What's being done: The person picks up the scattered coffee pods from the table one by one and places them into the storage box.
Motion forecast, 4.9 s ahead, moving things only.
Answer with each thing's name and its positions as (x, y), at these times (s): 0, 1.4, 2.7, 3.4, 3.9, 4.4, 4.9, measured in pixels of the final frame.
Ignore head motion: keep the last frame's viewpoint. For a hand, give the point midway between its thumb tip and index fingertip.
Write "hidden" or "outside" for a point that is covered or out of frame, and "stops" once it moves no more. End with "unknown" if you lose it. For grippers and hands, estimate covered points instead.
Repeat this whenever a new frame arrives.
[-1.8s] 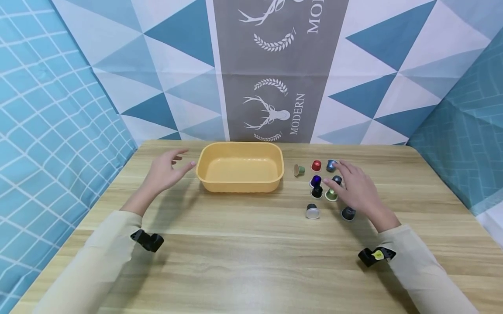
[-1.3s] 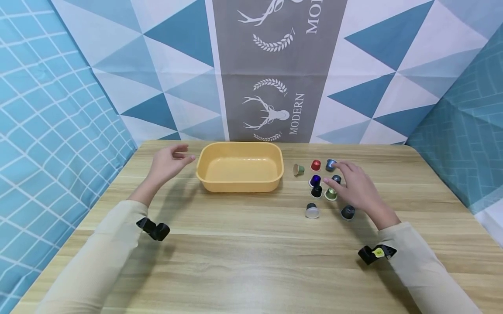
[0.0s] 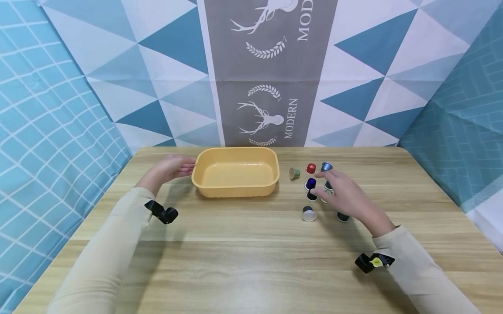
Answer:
yellow plastic storage box: (236, 172) (236, 173) (237, 183) (244, 191) (244, 196) stops
left hand: (189, 161) (192, 167) (191, 178) (196, 185) (195, 188) stops
right hand: (311, 183) (299, 203) (299, 212) stops

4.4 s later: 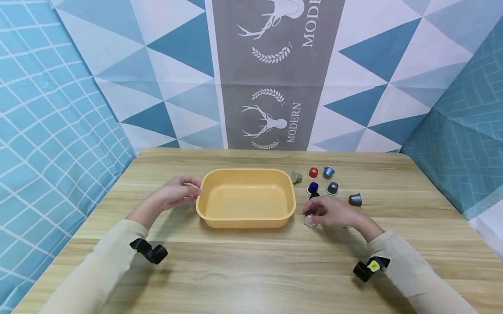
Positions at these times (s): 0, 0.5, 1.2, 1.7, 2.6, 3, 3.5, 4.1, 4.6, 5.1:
gray-brown coffee pod with silver lid: (310, 218) (310, 217) (310, 213) (309, 209) (311, 202) (310, 198) (308, 193) (303, 190) (297, 186) (287, 179)
right hand: (303, 219) (303, 218) (304, 213) (304, 209) (304, 203) (303, 199) (302, 193) (296, 192) (289, 187) (279, 180)

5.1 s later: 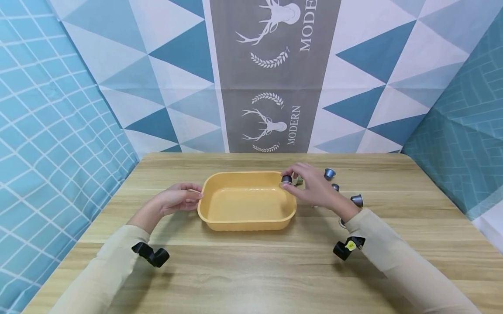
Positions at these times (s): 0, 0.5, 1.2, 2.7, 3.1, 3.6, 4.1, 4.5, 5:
gray-brown coffee pod with silver lid: (286, 181) (275, 174) (262, 167) (234, 167) (229, 178) (227, 190) (226, 193) (229, 192) (235, 190)
right hand: (278, 182) (266, 177) (253, 170) (224, 171) (220, 182) (220, 194) (221, 196) (219, 195) (222, 189)

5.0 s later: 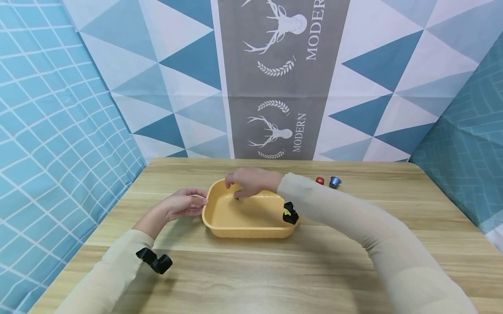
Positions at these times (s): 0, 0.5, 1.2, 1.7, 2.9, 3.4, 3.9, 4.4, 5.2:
right hand: (227, 194) (225, 178) (243, 180) (260, 185) (293, 198) (302, 202) (309, 207) (313, 211) (313, 213)

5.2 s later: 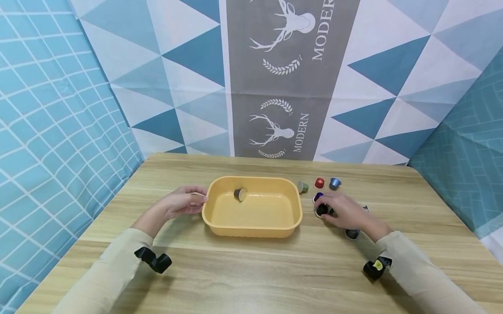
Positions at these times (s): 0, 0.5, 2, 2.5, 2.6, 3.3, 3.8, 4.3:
black coffee pod: (321, 210) (320, 208) (314, 198) (307, 190) (304, 190) (289, 184) (277, 183) (265, 183)
right hand: (314, 214) (313, 213) (307, 201) (299, 194) (297, 193) (281, 188) (270, 187) (258, 186)

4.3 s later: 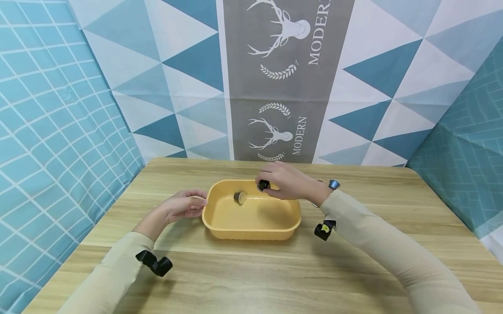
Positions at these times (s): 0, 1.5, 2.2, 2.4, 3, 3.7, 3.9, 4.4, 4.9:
black coffee pod: (263, 185) (234, 197) (236, 212) stops
right hand: (256, 188) (229, 200) (230, 215) (232, 216) (234, 216) (230, 207) (230, 205) (234, 202) (242, 202)

